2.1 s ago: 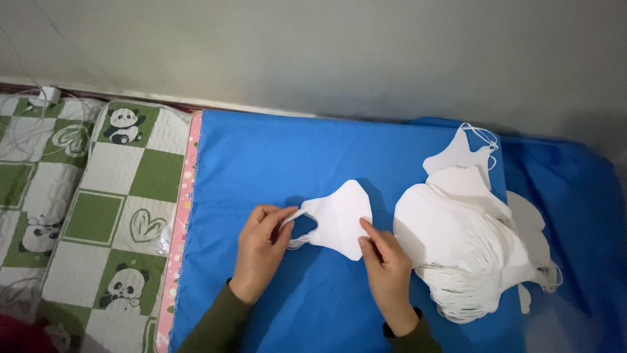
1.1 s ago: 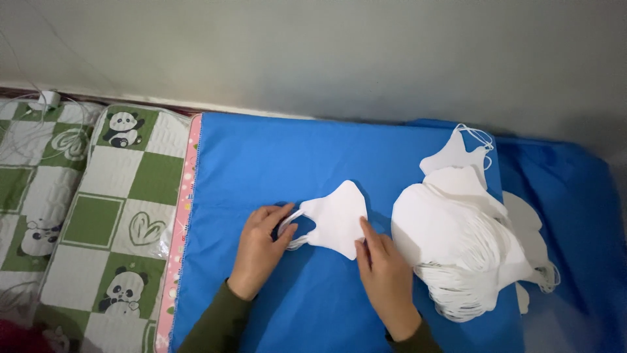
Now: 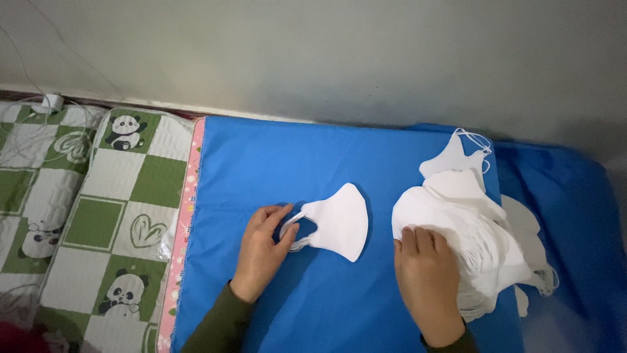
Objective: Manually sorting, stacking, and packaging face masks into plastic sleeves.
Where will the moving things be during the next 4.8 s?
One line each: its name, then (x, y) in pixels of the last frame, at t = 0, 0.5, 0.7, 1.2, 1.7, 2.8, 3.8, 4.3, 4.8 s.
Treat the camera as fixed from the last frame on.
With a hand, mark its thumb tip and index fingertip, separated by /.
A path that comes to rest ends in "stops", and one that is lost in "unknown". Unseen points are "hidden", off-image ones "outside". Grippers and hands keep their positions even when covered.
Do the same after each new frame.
white folded face mask: (431, 221) (460, 215) (411, 232) (345, 223) (337, 223) stops
white folded face mask: hidden hidden hidden (431, 228) (431, 228) (431, 228) (433, 223) (438, 230) (355, 250)
left hand: (296, 229)/(291, 206) (301, 229)/(293, 201) (316, 266)/(303, 201) (294, 233)/(297, 209) (292, 230)/(294, 211) (297, 232)/(292, 206) (295, 228)/(291, 206) (308, 244)/(304, 208) (316, 272)/(311, 206)
right hand: (395, 243)/(403, 230) (441, 231)/(449, 223) (434, 261)/(440, 246) (370, 243)/(380, 208) (358, 241)/(363, 213) (367, 247)/(375, 221) (403, 239)/(411, 222) (464, 247)/(471, 235) (381, 268)/(383, 235)

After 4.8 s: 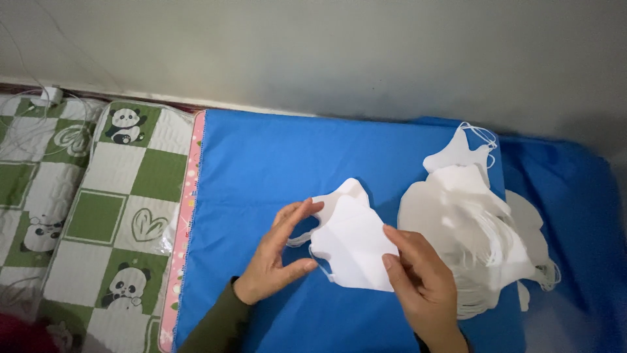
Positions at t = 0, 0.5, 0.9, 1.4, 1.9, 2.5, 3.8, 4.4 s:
white folded face mask: (357, 245) (345, 218) (341, 219) (339, 218) (342, 218) (342, 218) hidden hidden
white folded face mask: hidden (435, 224) (435, 224) (435, 224) (435, 224) (434, 217) (353, 221) (343, 219)
left hand: (317, 266)/(312, 201) (298, 226)/(298, 206) (295, 225)/(298, 207) (292, 227)/(300, 207) (302, 228)/(298, 200) (303, 227)/(300, 200) (299, 237)/(301, 206) (294, 225)/(295, 206)
right hand: (383, 263)/(385, 230) (366, 237)/(369, 216) (359, 236)/(363, 214) (358, 234)/(362, 212) (377, 240)/(388, 211) (404, 251)/(410, 215) (377, 244)/(390, 206) (363, 238)/(362, 213)

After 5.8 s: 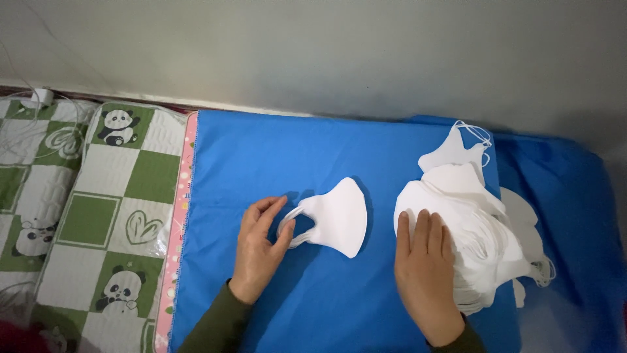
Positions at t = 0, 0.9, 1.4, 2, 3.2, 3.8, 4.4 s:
white folded face mask: (431, 214) (441, 209) (351, 235) (340, 217) stops
left hand: (294, 224)/(286, 199) (297, 228)/(292, 200) (298, 280)/(302, 209) (291, 230)/(293, 208) (294, 230)/(289, 201) stops
right hand: (406, 251)/(401, 214) (425, 222)/(429, 212) (380, 255)/(383, 240) (359, 238)/(364, 211) (385, 249)/(393, 216) (404, 249)/(405, 216) (409, 230)/(410, 210)

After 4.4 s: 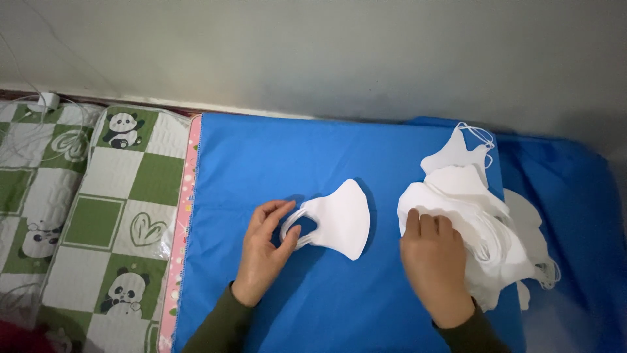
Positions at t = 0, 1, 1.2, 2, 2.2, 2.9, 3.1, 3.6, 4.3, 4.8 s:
white folded face mask: (435, 212) (355, 228) (350, 221) (340, 219) stops
white folded face mask: hidden hidden hidden (436, 223) (436, 223) (436, 223) (436, 223) (435, 217) (453, 203) (352, 232)
left hand: (300, 230)/(294, 203) (302, 250)/(306, 215) (298, 236)/(302, 212) (292, 227)/(292, 211) (289, 227)/(291, 211) (295, 230)/(291, 206) (298, 231)/(291, 206) (299, 232)/(293, 207) (305, 237)/(298, 206) (303, 260)/(300, 209)
right hand: (411, 231)/(412, 211) (381, 243)/(391, 209) (375, 235)/(377, 210) (358, 235)/(363, 212) (359, 236)/(363, 214) (378, 241)/(382, 216) (401, 259)/(403, 225) (409, 245)/(408, 216) (445, 220)/(451, 206) (381, 249)/(387, 224)

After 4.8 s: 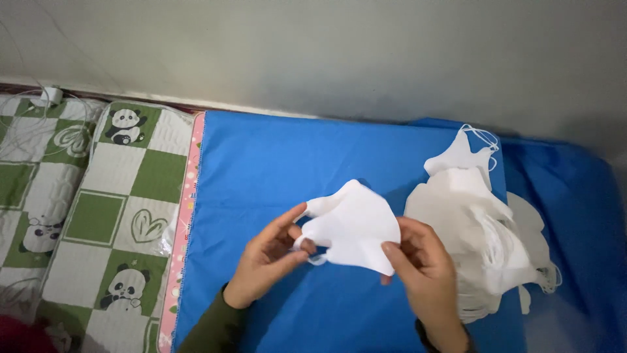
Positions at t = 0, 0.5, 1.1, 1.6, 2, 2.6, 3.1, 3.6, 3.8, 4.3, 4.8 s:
white folded face mask: (358, 230) (341, 219) (341, 222) (344, 219) (344, 219) (344, 219) (344, 219) (344, 219) (344, 219) hidden hidden
white folded face mask: hidden (439, 224) (439, 224) (439, 224) (439, 224) (438, 218) (437, 218) (375, 230) (362, 216) (338, 214) (334, 216)
left hand: (306, 258)/(304, 207) (290, 225)/(290, 206) (293, 234)/(299, 211) (300, 229)/(296, 206) (302, 224)/(296, 205) (292, 224)/(286, 199) (290, 225)/(280, 201) (344, 266)/(328, 195) (317, 230)/(319, 200) (296, 212)/(299, 193) (293, 220)/(296, 197)
right hand: (385, 249)/(391, 224) (359, 241)/(368, 215) (355, 244)/(361, 218) (379, 245)/(384, 219) (404, 252)/(411, 219) (402, 251)/(409, 223) (414, 243)/(417, 217) (395, 270)/(408, 231) (377, 248)/(386, 213) (351, 237)/(359, 208) (350, 238)/(357, 211)

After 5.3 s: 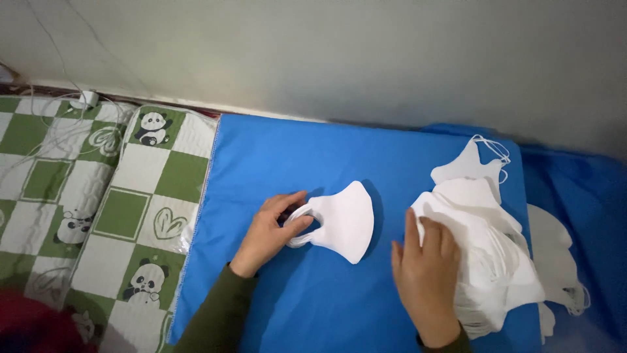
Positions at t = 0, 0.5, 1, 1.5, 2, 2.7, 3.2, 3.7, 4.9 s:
white folded face mask: (448, 227) (445, 219) (448, 219) (426, 217) (350, 216) (342, 222) stops
left hand: (311, 222)/(306, 194) (305, 215)/(301, 194) (306, 214)/(303, 195) (302, 218)/(293, 175) (301, 228)/(303, 194) (301, 218)/(304, 202) (298, 224)/(304, 204) (298, 222)/(306, 207) (309, 223)/(300, 196)
right hand: (392, 244)/(406, 212) (408, 262)/(412, 214) (413, 226)/(422, 213) (441, 240)/(443, 222) (371, 232)/(391, 196) (359, 236)/(363, 211) (360, 236)/(363, 213) (365, 236)/(366, 212) (415, 242)/(419, 216)

